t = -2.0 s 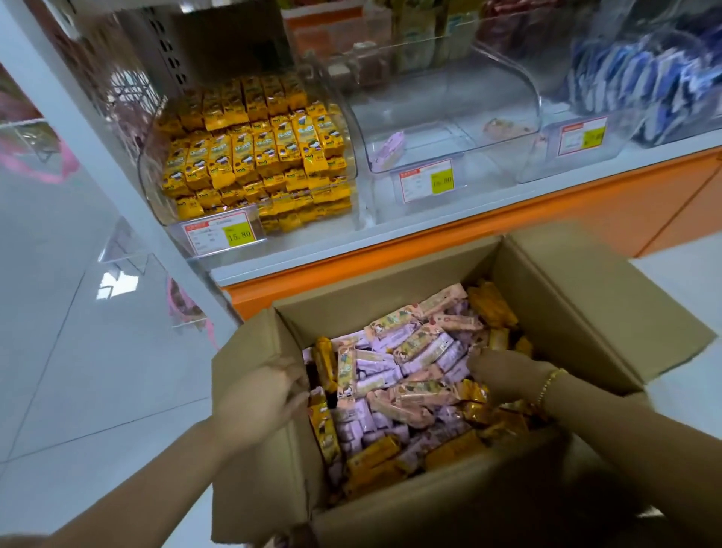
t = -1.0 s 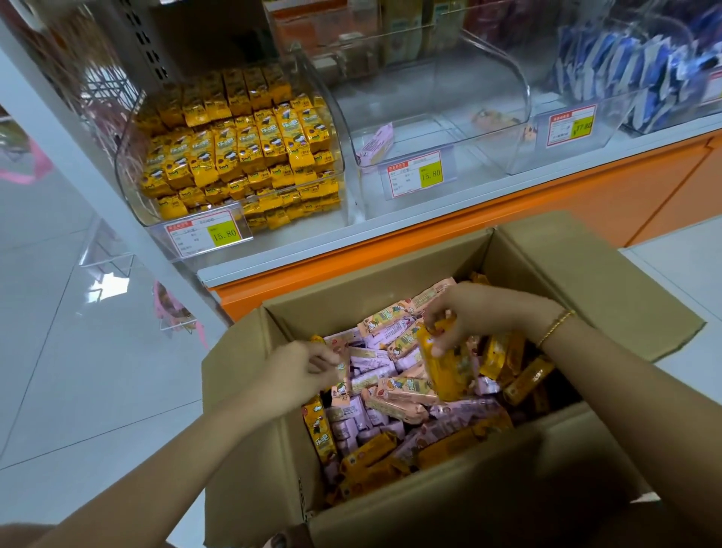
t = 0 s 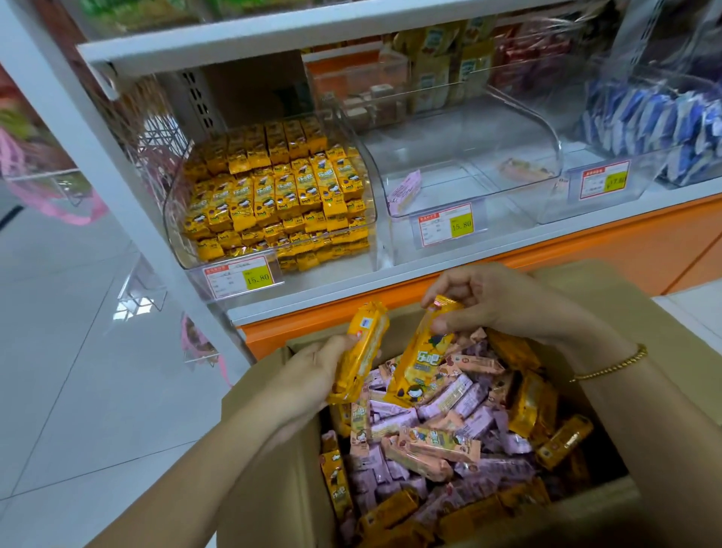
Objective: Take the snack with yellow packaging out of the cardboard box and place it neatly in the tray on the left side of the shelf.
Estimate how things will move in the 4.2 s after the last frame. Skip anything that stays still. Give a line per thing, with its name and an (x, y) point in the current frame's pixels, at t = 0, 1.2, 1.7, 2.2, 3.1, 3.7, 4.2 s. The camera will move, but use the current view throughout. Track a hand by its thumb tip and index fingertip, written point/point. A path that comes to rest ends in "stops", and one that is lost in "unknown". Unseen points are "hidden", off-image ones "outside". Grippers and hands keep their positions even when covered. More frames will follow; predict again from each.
yellow snack packet: (359, 353) (257, 226) (213, 190) (185, 196) stops
yellow snack packet: (423, 353) (292, 212) (241, 176) (215, 191) stops
left hand: (360, 332)/(374, 351) (287, 211)/(285, 209) (216, 243)/(211, 253) (205, 259)/(207, 263) (308, 458)/(297, 450) (300, 460)/(310, 430) (302, 459)/(310, 432)
right hand: (430, 329)/(418, 308) (261, 274)/(292, 201) (218, 198)/(237, 172) (202, 165)/(213, 177) (393, 435)/(389, 427) (345, 479)/(328, 435) (343, 494)/(324, 446)

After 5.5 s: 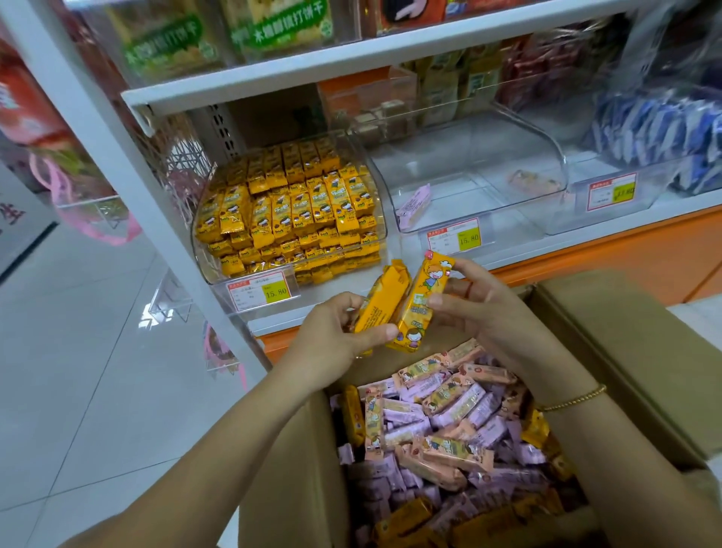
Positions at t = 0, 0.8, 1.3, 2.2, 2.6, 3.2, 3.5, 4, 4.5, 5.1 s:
yellow snack packet: (423, 301) (429, 255) (345, 268) (278, 189) (276, 201) stops
yellow snack packet: (381, 301) (358, 283) (327, 289) (256, 197) (253, 204) stops
yellow snack packet: (353, 415) (353, 415) (353, 415) (353, 415) (353, 415) (353, 415) (347, 393) (368, 407) (375, 404) (387, 400)
yellow snack packet: (403, 520) (403, 520) (403, 520) (403, 520) (403, 520) (403, 520) (403, 520) (403, 520) (401, 528) (365, 421)
left hand: (397, 332)/(380, 317) (357, 299)/(354, 280) (327, 264)/(330, 268) (245, 239)/(236, 217) (260, 262)/(254, 286) (319, 453)/(323, 416) (316, 447)/(323, 407) (310, 450)/(308, 431) (325, 494)/(312, 460) (361, 438)/(346, 412)
right hand: (426, 300)/(419, 269) (439, 251)/(442, 229) (350, 260)/(340, 240) (243, 196)/(276, 175) (268, 231)/(290, 236) (381, 397)/(366, 391) (347, 420)/(338, 410) (384, 417)/(383, 396) (401, 526)/(398, 522) (393, 400)/(359, 403)

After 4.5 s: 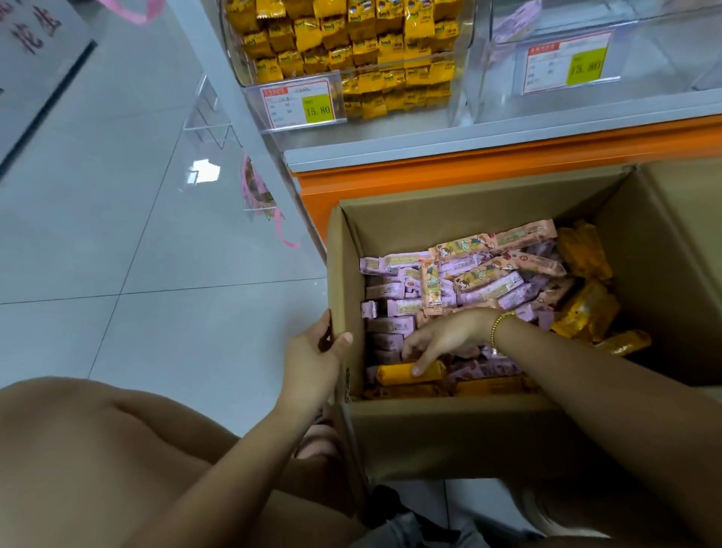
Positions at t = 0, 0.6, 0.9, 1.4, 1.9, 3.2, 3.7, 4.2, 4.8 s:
yellow snack packet: (406, 265) (425, 252) (418, 195) (443, 118) (553, 12) outside outside stops
yellow snack packet: (408, 373) (400, 271) (384, 204) (407, 137) (418, 101) outside outside stops
yellow snack packet: hidden hidden hidden hidden hidden hidden hidden (547, 381) (528, 381)
left hand: (346, 328)/(337, 300) (390, 284)/(377, 260) (408, 203)/(393, 203) (422, 126)/(412, 135) (431, 78)/(441, 87) (325, 45)/(317, 4) (366, 97)/(351, 124) (363, 309)/(344, 284) (338, 326)/(326, 290)
right hand: (409, 371)/(406, 368) (434, 248)/(392, 254) (418, 182)/(378, 195) (453, 95)/(446, 103) (588, 1)/outside outside (383, 70)/(424, 66) (488, 334)/(492, 330) (482, 375)/(512, 364)

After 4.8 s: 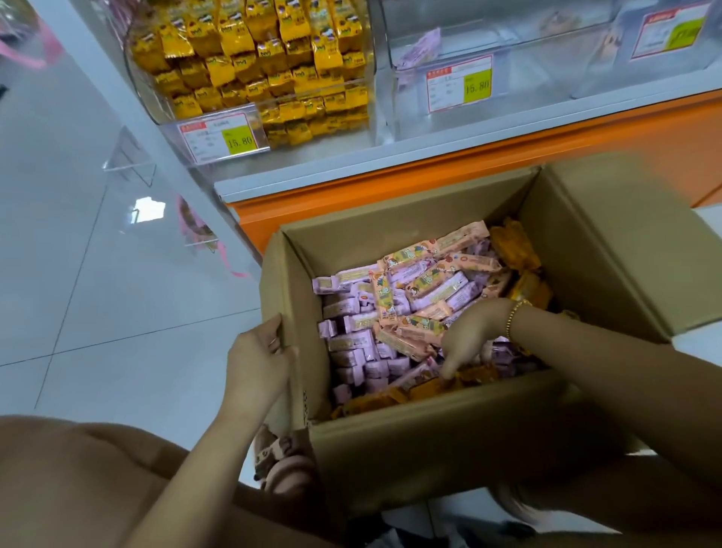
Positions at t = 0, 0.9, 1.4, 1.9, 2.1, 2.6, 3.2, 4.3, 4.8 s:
yellow snack packet: (434, 388) (359, 214) (419, 108) (418, 117) (398, 135) (324, 74) outside outside outside
yellow snack packet: (478, 374) (341, 244) (323, 173) (342, 192) (354, 191) (300, 100) outside (316, 1) (316, 1)
left hand: (291, 351)/(276, 316) (356, 232)/(362, 228) (320, 171)/(332, 163) (329, 200)/(347, 175) (342, 187)/(355, 162) (302, 72)/(304, 82) (273, 64)/(255, 6) (358, 202)/(346, 225) (428, 338)/(425, 309)
right hand: (439, 375)/(463, 360) (375, 226)/(362, 220) (415, 147)/(429, 102) (416, 102)/(415, 67) (388, 117)/(398, 112) (310, 130)/(311, 41) outside (384, 119)/(398, 127) (539, 295)/(498, 285)

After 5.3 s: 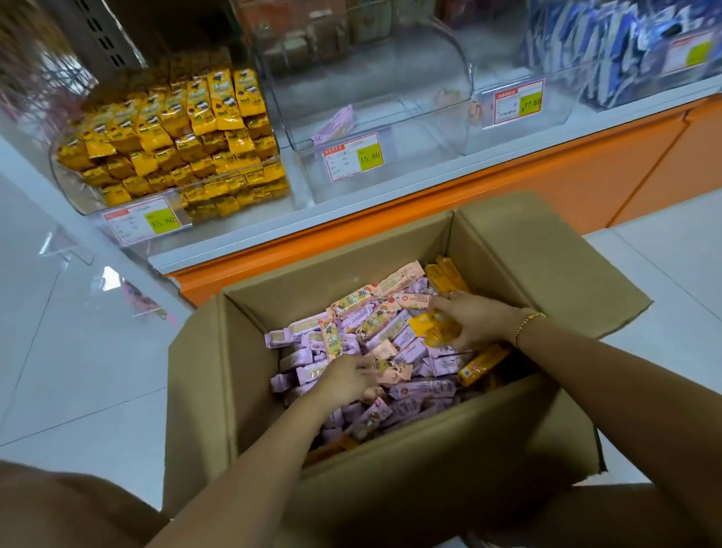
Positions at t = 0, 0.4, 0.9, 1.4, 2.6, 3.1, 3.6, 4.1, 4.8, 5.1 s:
yellow snack packet: (430, 327) (350, 271) (317, 222) (303, 209) (226, 61) (241, 44) (237, 52) stops
yellow snack packet: (446, 329) (353, 299) (269, 238) (289, 270) (185, 89) (140, 80) (143, 84) (67, 89) (89, 65) (81, 84)
left hand: (377, 379)/(371, 359) (365, 304)/(368, 290) (307, 260)/(317, 251) (300, 276)/(298, 256) (196, 82)/(209, 90) (142, 71)/(163, 96) (133, 66)/(162, 96) (53, 66)/(89, 93) (74, 133)/(56, 98) (90, 157)/(87, 124)
right hand: (446, 351)/(430, 310) (355, 270)/(348, 284) (331, 242)/(324, 239) (334, 233)/(312, 193) (259, 103)/(234, 48) (235, 51)/(251, 50) (229, 55)/(246, 66) (106, 131)/(114, 100) (99, 69)/(100, 33) (73, 110)/(69, 73)

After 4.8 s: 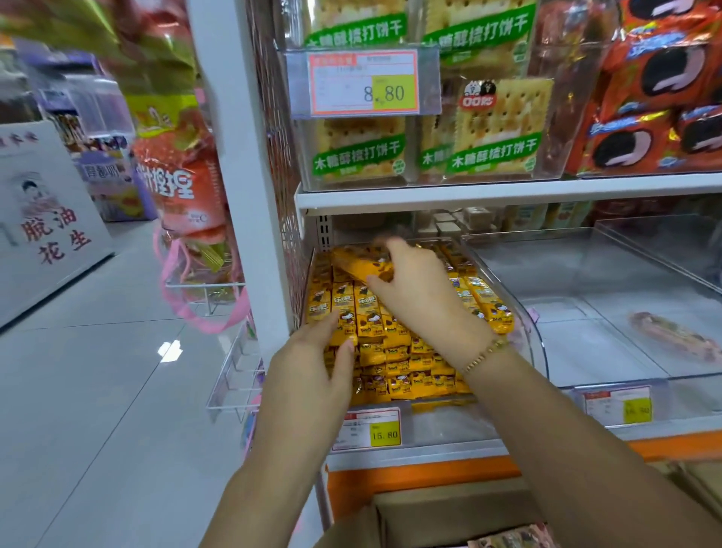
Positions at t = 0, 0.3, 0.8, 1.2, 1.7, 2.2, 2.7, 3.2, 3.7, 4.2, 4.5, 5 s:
yellow snack packet: (361, 263) (329, 267) (325, 262) stops
yellow snack packet: outside outside outside outside outside outside outside outside outside outside outside (448, 399)
yellow snack packet: hidden hidden hidden hidden hidden hidden hidden outside outside outside (619, 547) (476, 377)
left hand: (348, 335)/(339, 296) (344, 354)/(348, 318) (355, 366)/(353, 343) (420, 481)/(385, 510) outside outside outside outside outside outside outside/(560, 529) (476, 394)/(464, 402)
right hand: (368, 268)/(375, 239) (316, 288)/(318, 253) (318, 279)/(323, 255) (411, 417)/(465, 424) outside outside outside outside outside outside outside/(586, 536) (456, 445)/(484, 346)

